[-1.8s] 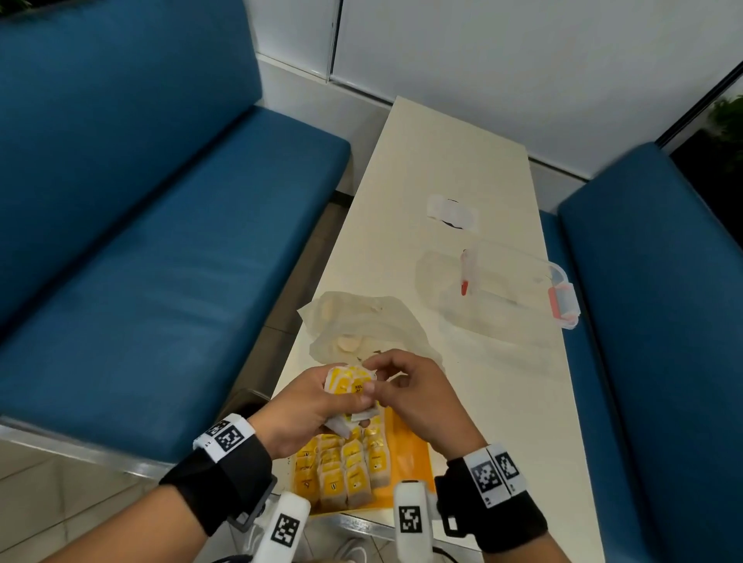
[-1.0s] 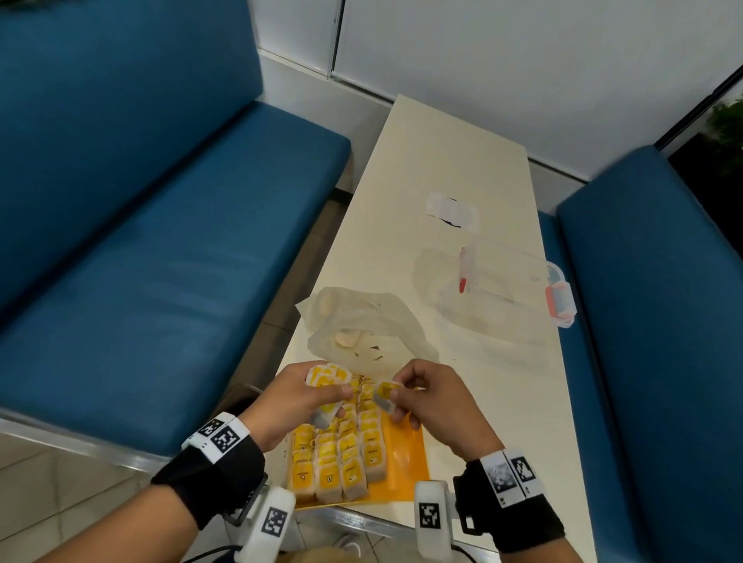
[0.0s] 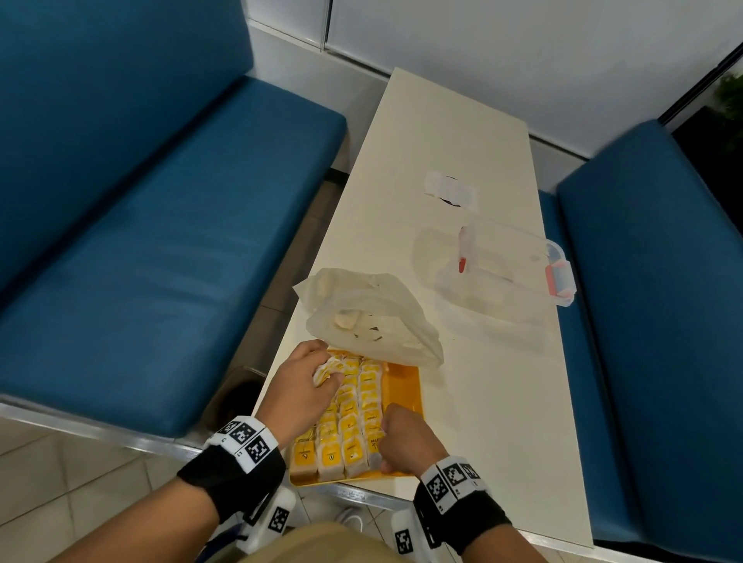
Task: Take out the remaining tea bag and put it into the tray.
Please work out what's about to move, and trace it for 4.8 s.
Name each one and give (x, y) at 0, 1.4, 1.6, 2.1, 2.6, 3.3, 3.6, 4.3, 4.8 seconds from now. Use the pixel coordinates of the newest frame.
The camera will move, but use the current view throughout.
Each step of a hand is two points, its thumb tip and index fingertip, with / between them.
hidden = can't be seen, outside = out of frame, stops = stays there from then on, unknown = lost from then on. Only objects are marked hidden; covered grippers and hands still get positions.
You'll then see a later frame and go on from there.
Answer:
bunch of yellow-tagged tea bags: (326, 370) (346, 374) (346, 374) (341, 375) (325, 349) (346, 383) (311, 364) (298, 376) (281, 379)
yellow-tagged tea bag: hidden hidden hidden (369, 371) (371, 398) (379, 391) (389, 443) (375, 456) (357, 471)
left hand: (340, 372)/(336, 354) (370, 393)/(370, 376) (372, 391)/(373, 382) (360, 370)/(369, 373) (346, 354)/(353, 345) (367, 402)/(366, 389) (328, 373)/(329, 364) (319, 385)/(318, 375) (304, 393)/(306, 381)
right hand: (390, 444)/(383, 431) (370, 375)/(373, 366) (370, 374)/(374, 371) (363, 385)/(368, 359) (371, 403)/(365, 387) (387, 397)/(389, 393) (399, 435)/(386, 426) (373, 466)/(379, 423) (406, 407)/(412, 409)

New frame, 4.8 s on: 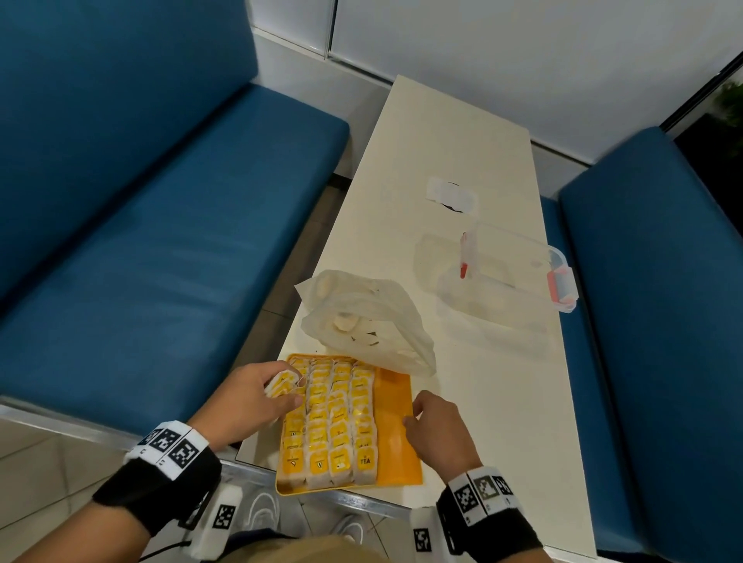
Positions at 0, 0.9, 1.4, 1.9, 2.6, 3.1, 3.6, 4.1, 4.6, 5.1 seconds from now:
bunch of yellow-tagged tea bags: (282, 384) (338, 382) (336, 390) (302, 361) (331, 351) (329, 359) (330, 373) (348, 379) stops
yellow-tagged tea bag: hidden hidden (356, 372) (389, 400) (383, 390) (379, 381) (379, 383) hidden hidden hidden
left hand: (305, 398)/(307, 386) (359, 416)/(365, 365) (362, 408)/(365, 381) (323, 367)/(325, 362) (343, 358)/(348, 345) (341, 367)/(347, 356) (350, 332)/(359, 350) (353, 333)/(370, 347) (359, 379)/(367, 354) (366, 394)/(369, 370)
right hand: (407, 413)/(413, 415) (347, 367)/(345, 363) (364, 361)/(365, 363) (405, 391)/(400, 392) (390, 384)/(392, 384) (387, 377)/(391, 376) (391, 375)/(392, 370) (347, 383)/(371, 378) (359, 380)/(368, 369) (370, 380)/(370, 379)

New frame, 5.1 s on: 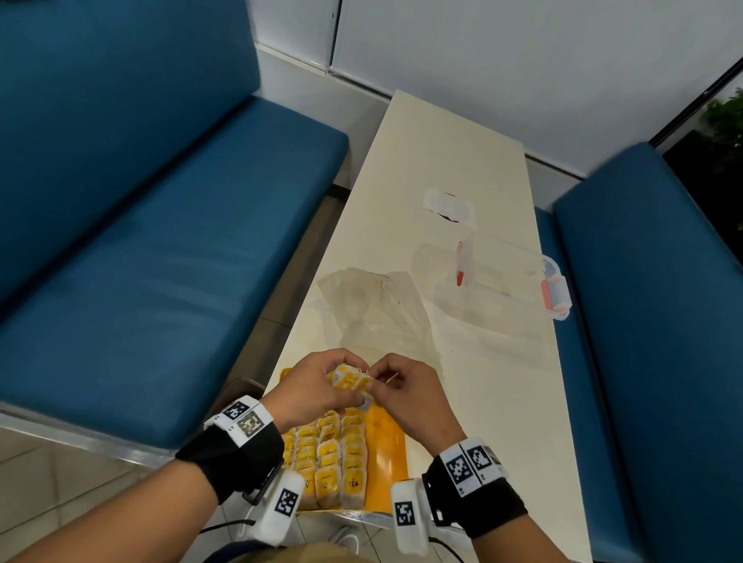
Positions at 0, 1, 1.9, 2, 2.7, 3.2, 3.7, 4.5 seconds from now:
bunch of yellow-tagged tea bags: (347, 378) (328, 375) (342, 378) (343, 378) (323, 370) (319, 371) (319, 371) (343, 373)
yellow-tagged tea bag: hidden hidden hidden hidden (381, 388) (379, 441) (376, 403) (377, 401)
left hand: (365, 397)/(368, 373) (341, 382)/(347, 375) (349, 380)/(362, 364) (359, 380)/(366, 363) (343, 369)/(349, 365) (336, 374)/(344, 371) (337, 374)/(345, 372) (358, 378)/(368, 349)
right hand: (369, 383)/(369, 382) (384, 393)/(386, 392) (357, 376)/(359, 359) (361, 374)/(362, 365) (391, 376)/(387, 377) (391, 424)/(382, 429) (388, 389)/(385, 392) (352, 375)/(352, 360)

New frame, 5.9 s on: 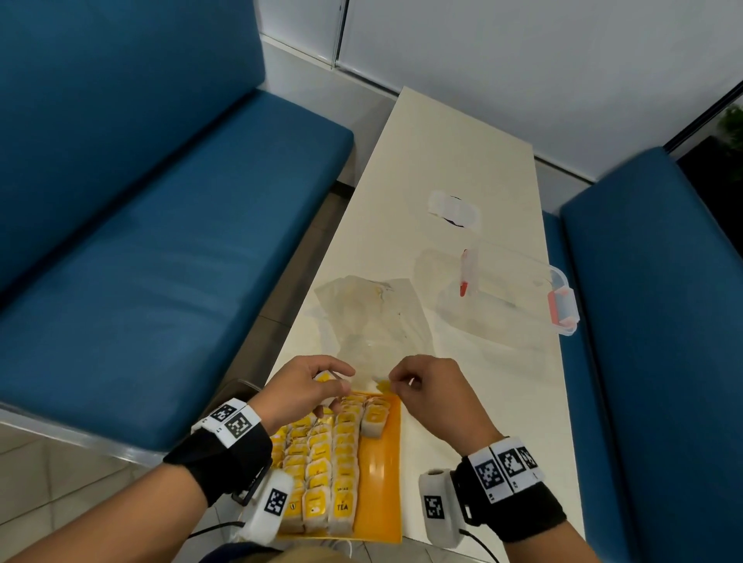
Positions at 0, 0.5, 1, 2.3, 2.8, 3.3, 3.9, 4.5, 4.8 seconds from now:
bunch of yellow-tagged tea bags: (327, 378) (324, 378) (325, 390) (341, 391) (329, 387) (333, 386) (334, 387) (352, 383) (361, 386)
yellow-tagged tea bag: (381, 387) (375, 462) (372, 431) (372, 435) (372, 435) hidden hidden hidden hidden
yellow-tagged tea bag: hidden hidden hidden (359, 387) (373, 409) (375, 478) (371, 436) stops
left hand: (348, 384)/(356, 375) (341, 380)/(348, 371) (342, 372)/(349, 374) (351, 397)/(359, 388) (331, 388)/(339, 388) (330, 384)/(338, 385) (332, 383)/(339, 387) (345, 379)/(352, 375) (361, 391)/(369, 389)
right hand: (395, 380)/(389, 382) (386, 441)/(375, 443) (384, 413)/(374, 415) (368, 384)/(366, 377) (385, 399)/(383, 397) (382, 460)/(373, 461) (379, 414)/(372, 417) (377, 384)/(379, 371) (369, 387)/(369, 385)

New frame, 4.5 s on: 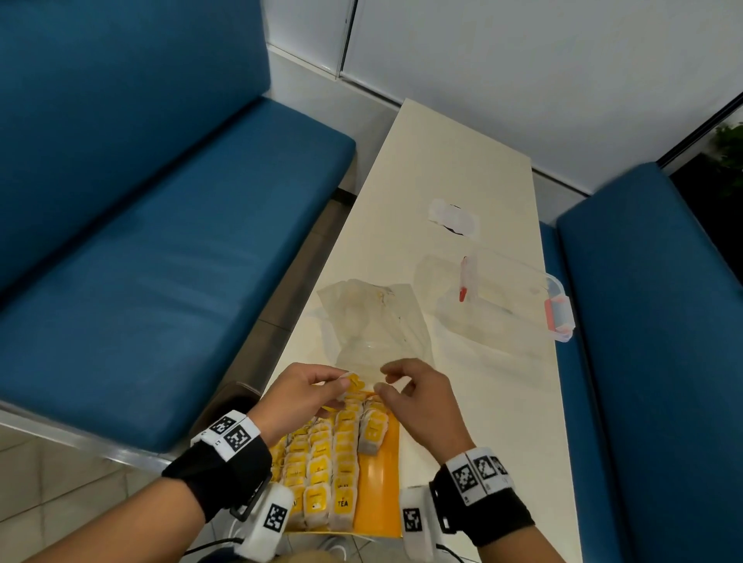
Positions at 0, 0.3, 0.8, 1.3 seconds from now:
bunch of yellow-tagged tea bags: (354, 383) (363, 386) (371, 434) (370, 458)
left hand: (347, 379)/(354, 375) (363, 391)/(370, 389) (319, 374)/(323, 365) (287, 384)/(293, 376)
right hand: (379, 384)/(380, 371) (371, 387)/(371, 385) (388, 423)/(378, 423) (380, 441)/(370, 443)

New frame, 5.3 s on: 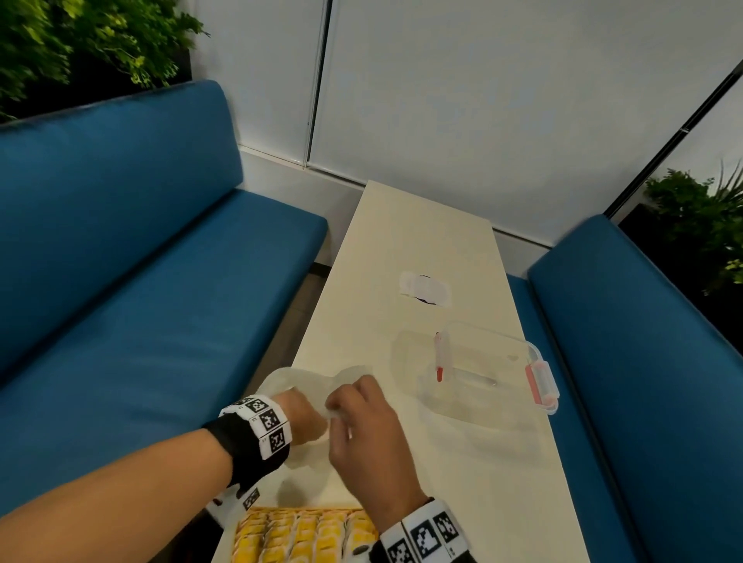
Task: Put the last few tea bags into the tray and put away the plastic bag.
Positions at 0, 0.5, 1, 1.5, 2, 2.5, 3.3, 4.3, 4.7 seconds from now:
translucent plastic bag: (316, 400) (335, 398) (351, 421) (360, 408) (345, 419) stops
small clump of tea bags: hidden (331, 382) (298, 424) (304, 441) (306, 459) (325, 516) (311, 507) (286, 515) (285, 514)
yellow-tagged tea bag: hidden hidden hidden hidden hidden (336, 490) (350, 494) (373, 537) outside
right hand: (333, 415)/(321, 407) (365, 386)/(356, 381) (397, 384)/(388, 380) (413, 382)/(414, 376) (394, 449)/(388, 432) (333, 498)/(332, 481) (349, 510)/(351, 504) (385, 521)/(377, 524) outside

